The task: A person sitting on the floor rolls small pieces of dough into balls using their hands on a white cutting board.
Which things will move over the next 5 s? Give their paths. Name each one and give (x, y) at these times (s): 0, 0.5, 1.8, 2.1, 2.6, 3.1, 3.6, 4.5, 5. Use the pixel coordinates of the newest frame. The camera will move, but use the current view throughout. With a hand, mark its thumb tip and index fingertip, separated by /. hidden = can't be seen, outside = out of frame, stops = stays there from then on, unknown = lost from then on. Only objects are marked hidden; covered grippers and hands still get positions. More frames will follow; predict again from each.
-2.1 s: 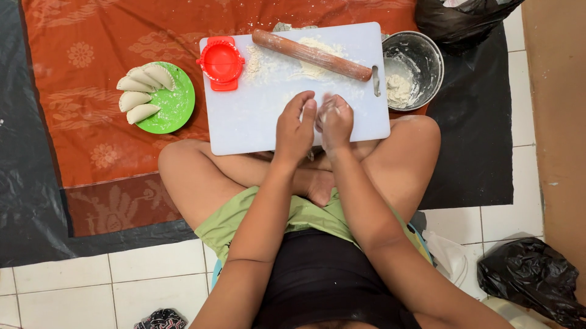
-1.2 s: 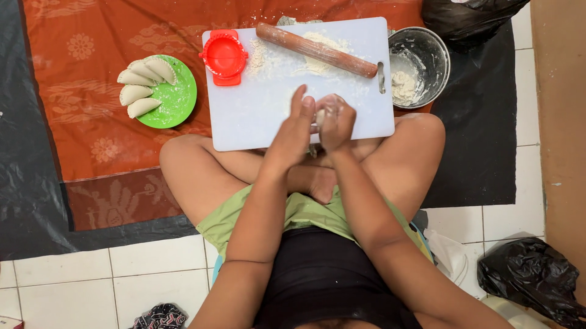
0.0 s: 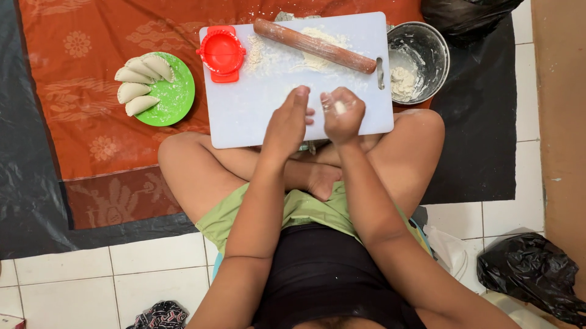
small white dough ball: (340, 108) (280, 98) (280, 107) (320, 114) (301, 102) (316, 105) (330, 107) (335, 111) (325, 114)
left hand: (301, 90)/(308, 91) (272, 84)/(286, 83) (281, 84)/(292, 106) (309, 86)/(309, 82) (315, 100)/(304, 80) (286, 87)/(289, 87) (325, 100)/(318, 89) (309, 90)/(304, 89) (269, 85)/(281, 94)
right hand: (321, 93)/(327, 106) (345, 100)/(308, 78) (334, 114)/(312, 95) (327, 107)/(315, 99) (341, 99)/(322, 75) (310, 126)/(294, 102) (348, 84)/(332, 89) (319, 96)/(324, 115) (339, 96)/(303, 84)

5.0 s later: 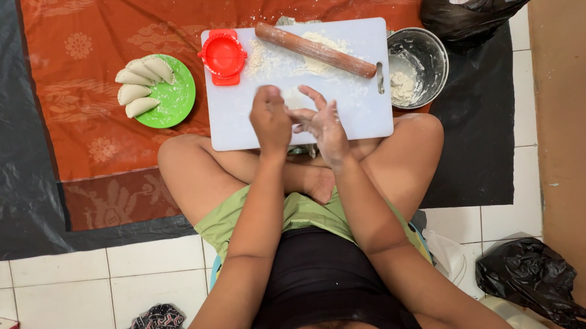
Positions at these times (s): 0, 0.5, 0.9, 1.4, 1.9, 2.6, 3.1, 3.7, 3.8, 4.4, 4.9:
small white dough ball: (326, 117) (316, 119) (317, 110) (320, 111) (322, 112) (323, 112) (323, 111) (292, 110) hidden hidden hidden
left hand: (270, 88)/(282, 97) (306, 92)/(299, 89) (308, 97)/(306, 91) (272, 89)/(280, 90) (308, 100)/(309, 93) (287, 95)/(299, 98) (315, 100)/(310, 87) (274, 91)/(287, 97) (310, 94)/(299, 84) (284, 96)/(287, 87) (300, 92)/(292, 85)
right hand: (339, 99)/(304, 87) (325, 104)/(311, 112) (345, 91)/(319, 97) (304, 130)/(290, 100) (338, 90)/(325, 101) (306, 140)/(291, 113) (349, 95)/(327, 92) (319, 131)/(294, 105) (327, 120)/(307, 100) (342, 112)/(311, 82) (320, 123)/(303, 99)

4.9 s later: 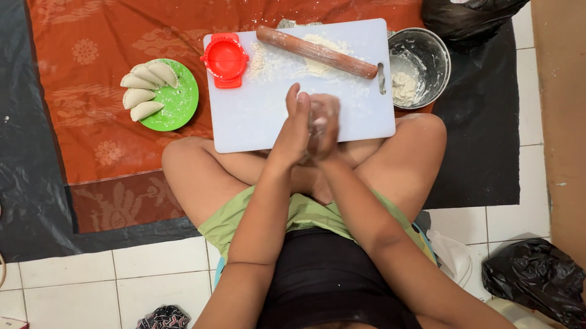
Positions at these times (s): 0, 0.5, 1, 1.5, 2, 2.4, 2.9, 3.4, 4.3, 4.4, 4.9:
small white dough ball: hidden hidden hidden (323, 111) (291, 110) (333, 114) (276, 112) (337, 115) (336, 117) (336, 117) (327, 120)
left hand: (301, 93)/(295, 86) (308, 102)/(310, 87) (286, 88)/(293, 96) (313, 103)/(319, 92) (274, 92)/(287, 98) (306, 94)/(302, 86) (278, 92)/(287, 110) (304, 95)/(303, 91) (311, 95)/(305, 90) (312, 97)/(306, 96) (277, 91)/(283, 91)
right hand: (322, 123)/(305, 100) (350, 100)/(327, 90) (317, 126)/(293, 109) (349, 92)/(330, 90) (316, 127)/(293, 103) (311, 102)/(324, 116) (334, 112)/(310, 99) (320, 104)/(333, 112) (325, 108)/(312, 114) (326, 101)/(324, 122) (347, 102)/(308, 92)

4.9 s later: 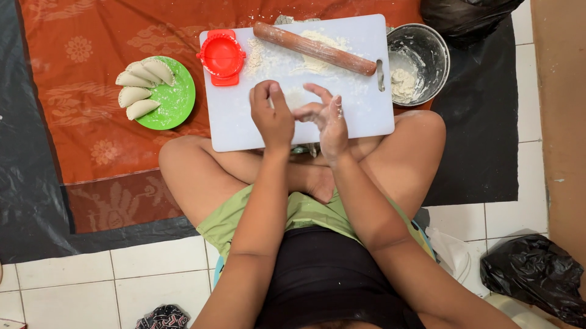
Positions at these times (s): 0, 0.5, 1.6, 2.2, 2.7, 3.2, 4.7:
small white dough ball: (325, 115) (315, 118) (336, 114) (334, 112) (332, 110) (282, 105) (288, 112)
left hand: (274, 86)/(280, 86) (309, 91)/(304, 90) (306, 94)/(313, 93) (280, 89)/(294, 106) (306, 86)/(315, 85) (287, 92)/(289, 96) (286, 96)/(292, 107)
right hand: (345, 97)/(306, 87) (320, 102)/(314, 113) (335, 103)/(323, 119) (337, 103)/(308, 92) (313, 97)/(321, 102) (334, 104)/(308, 83) (331, 122)/(306, 100)

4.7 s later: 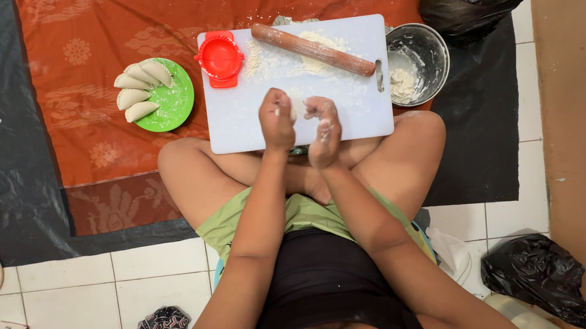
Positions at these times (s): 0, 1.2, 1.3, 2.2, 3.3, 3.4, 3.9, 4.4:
small white dough ball: (287, 112) (291, 117) (290, 117) (287, 110) (282, 111) (281, 112) (337, 110) (273, 113)
left hand: (285, 97)/(291, 108) (265, 95)/(296, 105) (282, 88)/(298, 92) (274, 92)/(283, 88) (274, 91)/(288, 102) (274, 90)/(292, 112) (305, 94)/(304, 91) (278, 94)/(288, 107)
right hand: (330, 122)/(306, 101) (318, 144)/(293, 103) (310, 134)/(291, 109) (338, 113)/(310, 91) (335, 107)/(311, 85) (335, 112)/(311, 95) (320, 96)/(334, 107) (324, 108)/(302, 92)

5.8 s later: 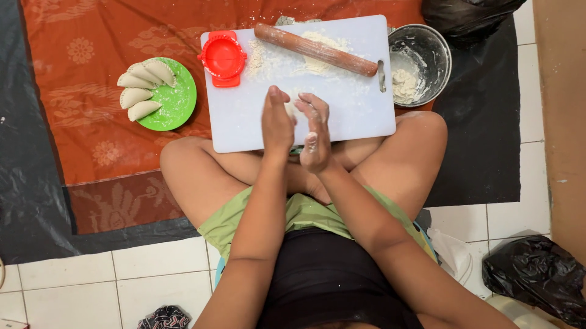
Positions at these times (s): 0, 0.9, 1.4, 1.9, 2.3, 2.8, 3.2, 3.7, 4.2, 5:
small white dough ball: (289, 110) (270, 108) (327, 111) (264, 103) (305, 111) (319, 109) (283, 114) (335, 114) (276, 112) hidden
left hand: (270, 89)/(290, 101) (276, 88)/(279, 102) (301, 86)/(305, 91) (246, 88)/(270, 93) (286, 92)/(289, 94) (309, 103)/(313, 91) (266, 92)/(290, 115) (311, 96)/(313, 93) (283, 91)/(289, 115) (314, 107)/(311, 91)
right hand: (314, 139)/(294, 101) (346, 108)/(300, 94) (327, 94)/(320, 113) (337, 99)/(313, 89) (325, 108)/(302, 97) (345, 91)/(329, 84) (325, 117)/(303, 100) (342, 94)/(335, 104) (338, 112)/(314, 99) (339, 100)/(323, 85)

